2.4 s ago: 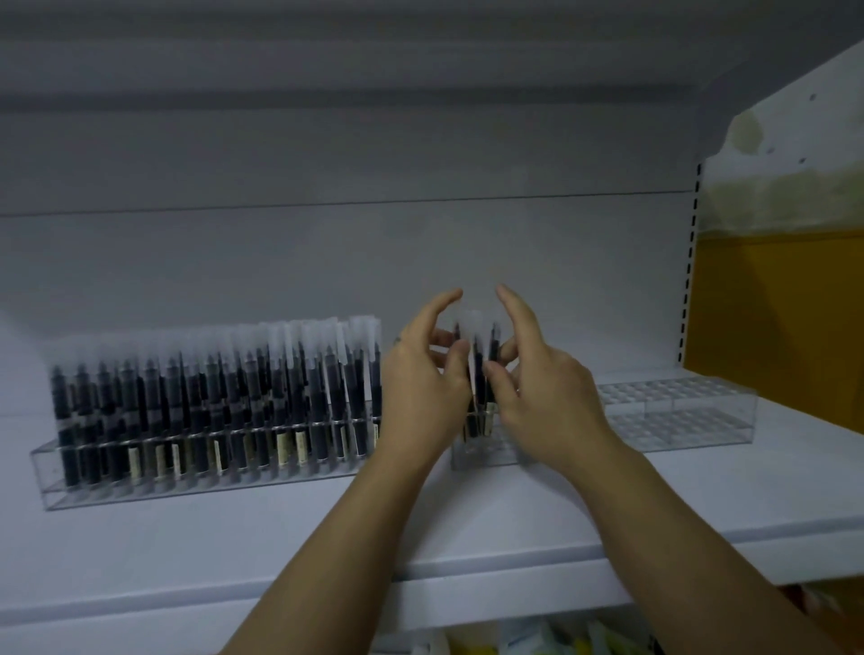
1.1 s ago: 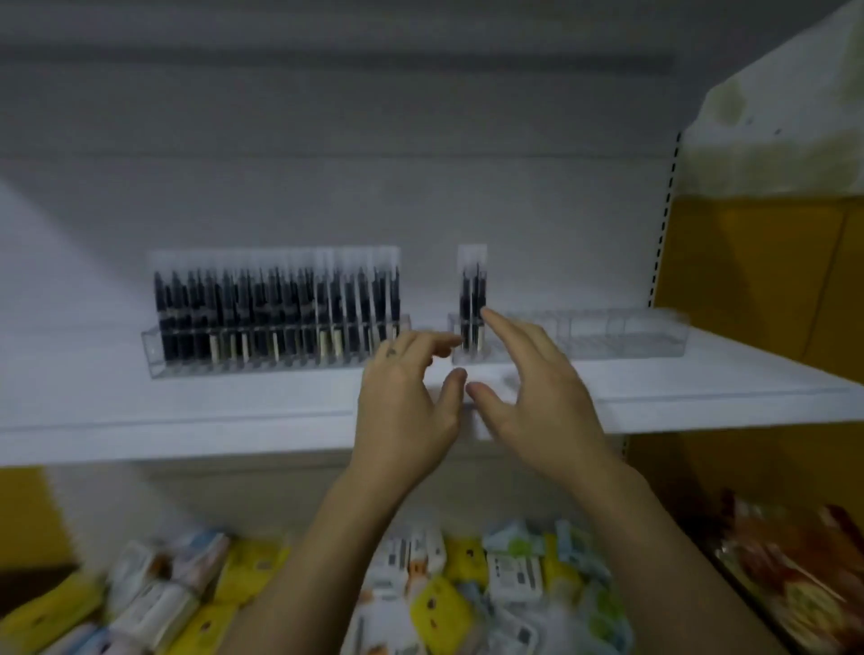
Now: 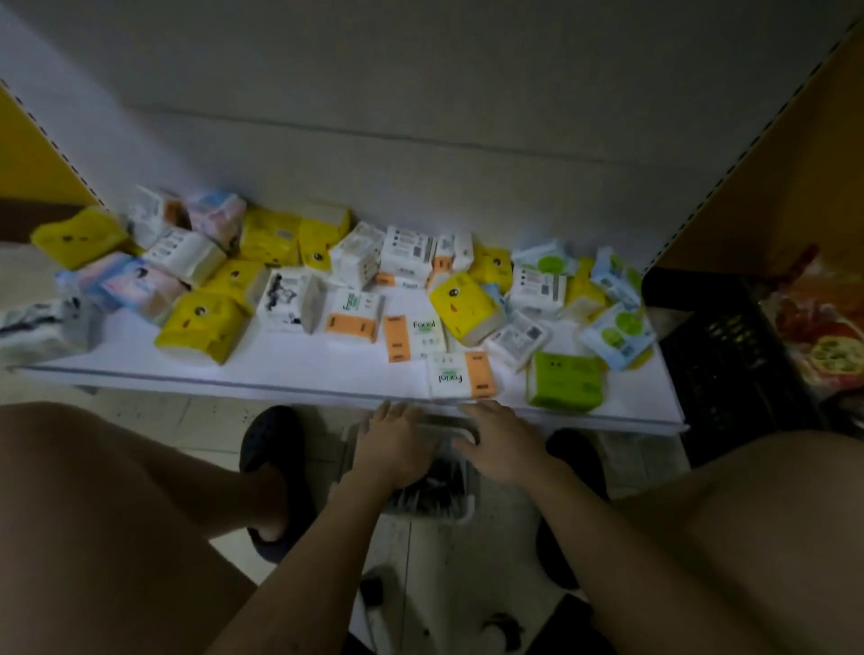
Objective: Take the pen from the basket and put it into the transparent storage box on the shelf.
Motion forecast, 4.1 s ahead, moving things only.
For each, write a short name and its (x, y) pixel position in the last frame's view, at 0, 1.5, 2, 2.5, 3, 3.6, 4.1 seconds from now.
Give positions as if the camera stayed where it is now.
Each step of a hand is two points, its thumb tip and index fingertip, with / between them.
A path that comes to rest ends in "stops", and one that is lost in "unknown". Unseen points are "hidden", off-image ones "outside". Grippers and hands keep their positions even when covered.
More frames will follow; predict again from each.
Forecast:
black pen with clear cap: hidden hidden hidden (410, 458) (413, 428) (436, 335) (564, 98)
black pen with clear cap: hidden (452, 463) (467, 469) (463, 469) (454, 429) (468, 335) (678, 72)
left hand: (438, 438)/(423, 404) (414, 498)/(421, 482) (406, 473)/(403, 477) (407, 472)/(409, 467) (410, 433)/(417, 439) (442, 321)/(454, 337) outside
right hand: (449, 440)/(456, 407) (451, 452)/(451, 460) (459, 459)/(466, 469) (466, 458)/(473, 470) (464, 431)/(456, 452) (481, 379)/(469, 367) (673, 67)/(661, 40)

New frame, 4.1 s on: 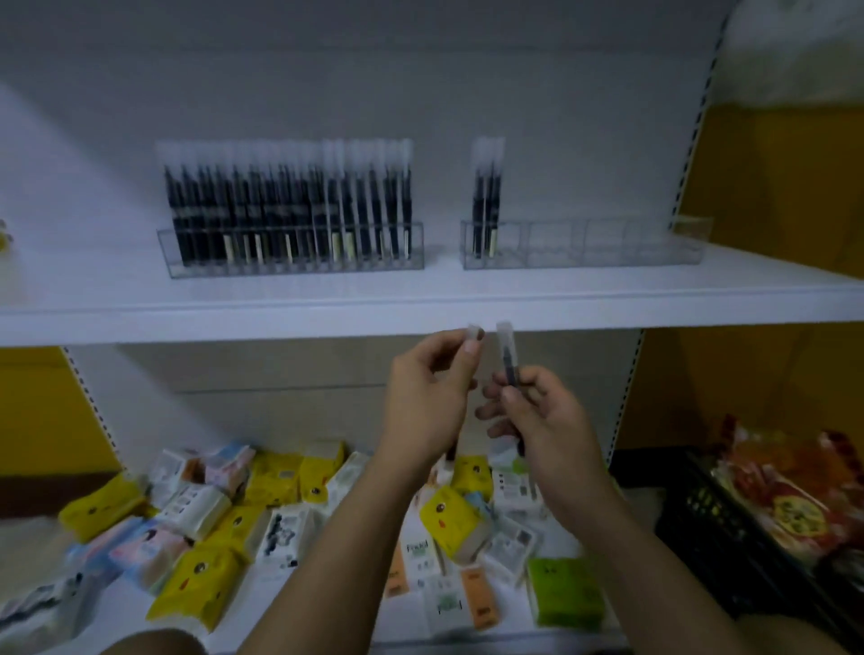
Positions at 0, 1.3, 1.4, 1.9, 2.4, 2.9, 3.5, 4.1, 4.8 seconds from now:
black pen with clear cap: (463, 392) (509, 156) (507, 156) (501, 183) (507, 200) stops
black pen with clear cap: (512, 381) (535, 152) (533, 154) (518, 189) stops
left hand: (472, 340)/(480, 332) (523, 88)/(519, 74) (517, 90)/(514, 76) (513, 118)/(510, 117) (526, 115)/(509, 142) (514, 155)/(508, 115) (434, 394)/(421, 363) (420, 616)/(402, 587) outside
right hand: (504, 385)/(491, 378) (536, 113)/(554, 73) (532, 115)/(547, 76) (515, 162)/(521, 116) (516, 180)/(517, 120) (522, 187)/(533, 126) (466, 384)/(464, 351) (439, 650)/(438, 617) outside

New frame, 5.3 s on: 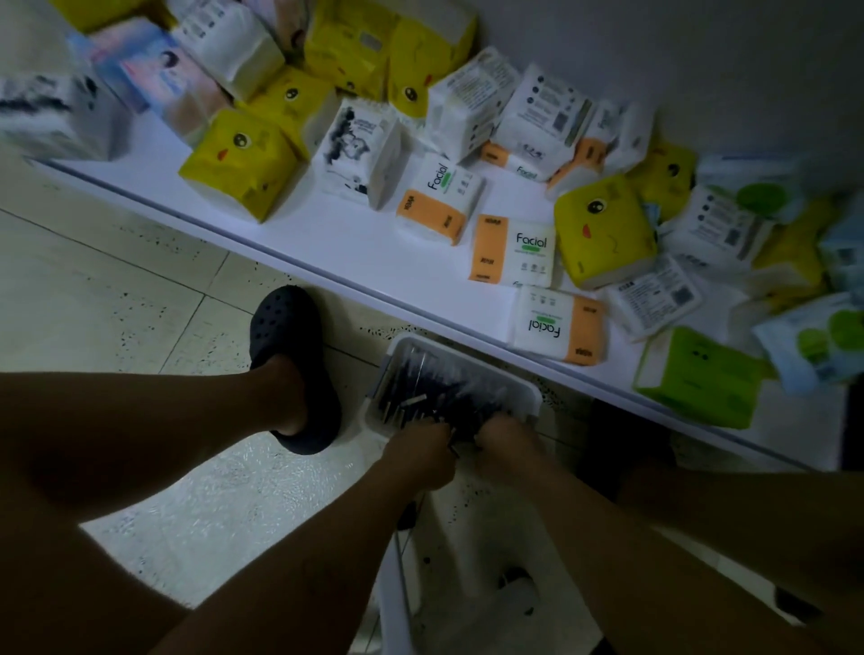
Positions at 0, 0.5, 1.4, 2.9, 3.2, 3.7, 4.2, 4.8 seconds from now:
black pen with clear cap and label: hidden (550, 435) (538, 398) hidden hidden hidden hidden hidden
left hand: (451, 451)/(451, 438) (457, 463)/(461, 427) (465, 415)/(477, 419) unknown
right hand: (484, 439)/(483, 432) (553, 432)/(560, 443) (556, 415)/(533, 424) unknown

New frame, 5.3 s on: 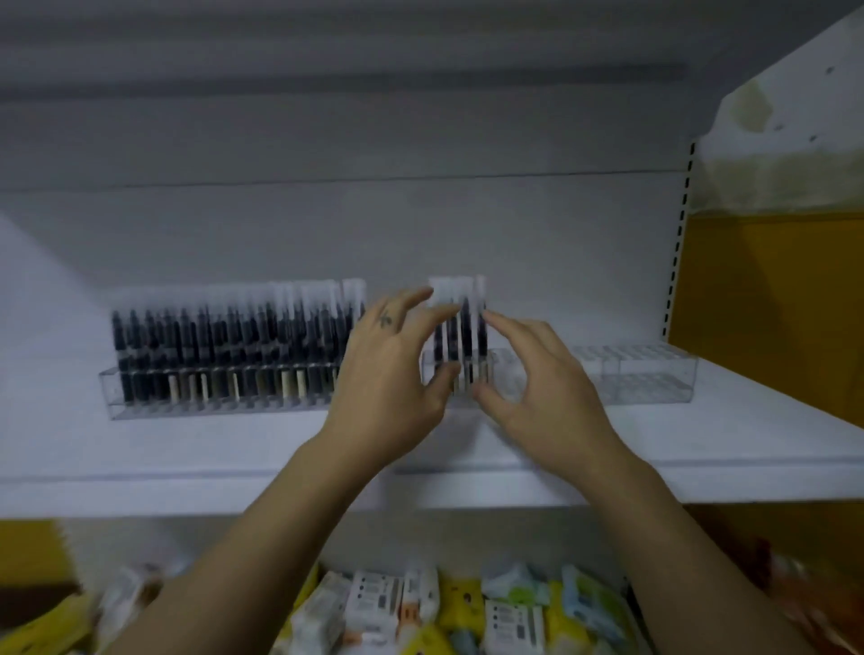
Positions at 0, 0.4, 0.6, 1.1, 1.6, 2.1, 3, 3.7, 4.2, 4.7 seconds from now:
black pen with clear cap: hidden hidden hidden hidden hidden hidden hidden outside outside (365, 641)
black pen with clear cap: hidden hidden hidden hidden hidden hidden outside outside outside (427, 634)
left hand: (454, 361)/(451, 304) (371, 584)/(366, 530) outside/(354, 646) outside outside outside outside outside outside (363, 629)/(365, 602)
right hand: (473, 380)/(482, 304) (416, 590)/(410, 538) outside/(385, 636) outside outside outside outside outside outside outside

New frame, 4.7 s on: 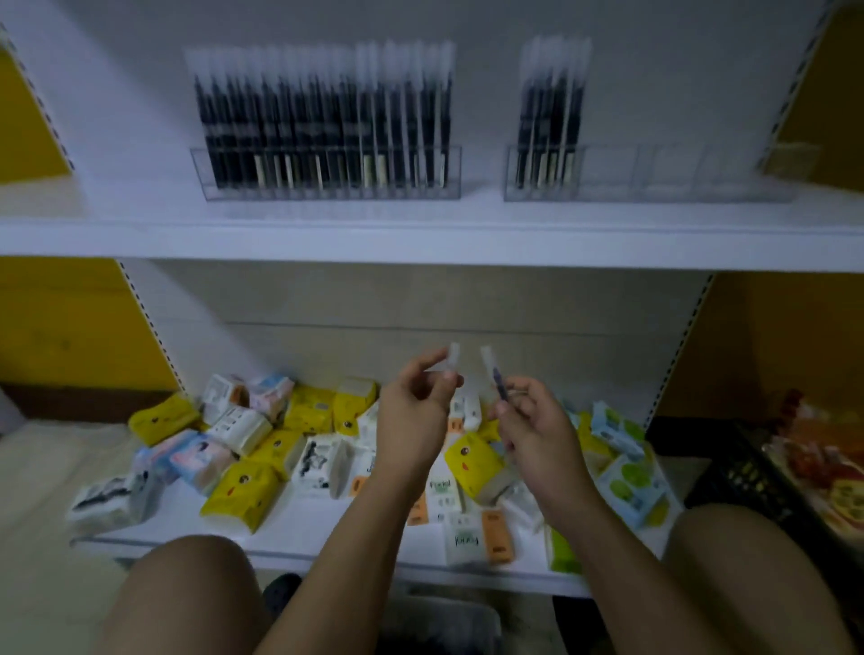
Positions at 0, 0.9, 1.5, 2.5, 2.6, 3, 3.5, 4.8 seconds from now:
black pen with clear cap: (447, 385) (624, 70) (585, 44) (562, 120) stops
black pen with clear cap: (499, 385) (732, 41) (620, 44) (579, 120) stops
left hand: (450, 367)/(452, 348) outside outside (577, 64)/(585, 5) (571, 65)/outside (526, 142)/(528, 69) (452, 357)/(449, 328) outside/(401, 639)
right hand: (499, 399)/(492, 389) outside/(706, 26) outside (590, 102)/(616, 1) (586, 118)/(616, 23) (548, 165)/(571, 75) (474, 371)/(472, 331) outside

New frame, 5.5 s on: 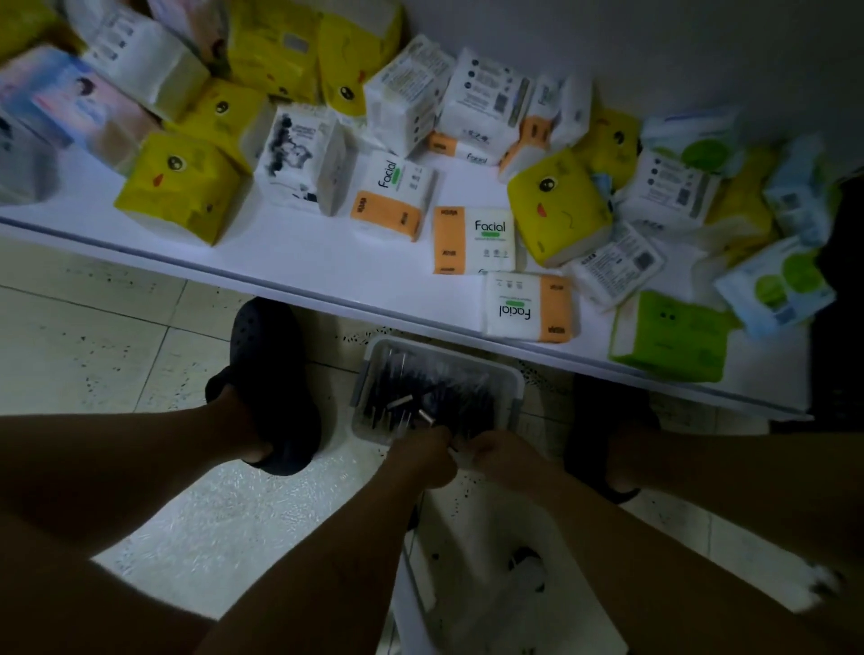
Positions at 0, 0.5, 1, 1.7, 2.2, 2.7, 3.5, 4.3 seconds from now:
black pen with clear cap and label: hidden hidden (418, 404) (454, 384) (501, 353) outside hidden hidden
black pen with clear cap: hidden hidden hidden (489, 412) (558, 382) hidden hidden hidden
left hand: (446, 458)/(448, 441) (442, 434)/(436, 438) (400, 441)/(403, 417) (446, 400)/(456, 396) (499, 344)/(524, 343) unknown
right hand: (469, 450)/(466, 462) (466, 446)/(459, 443) (441, 454)/(434, 445) (486, 427)/(477, 410) (553, 380)/(536, 371) unknown

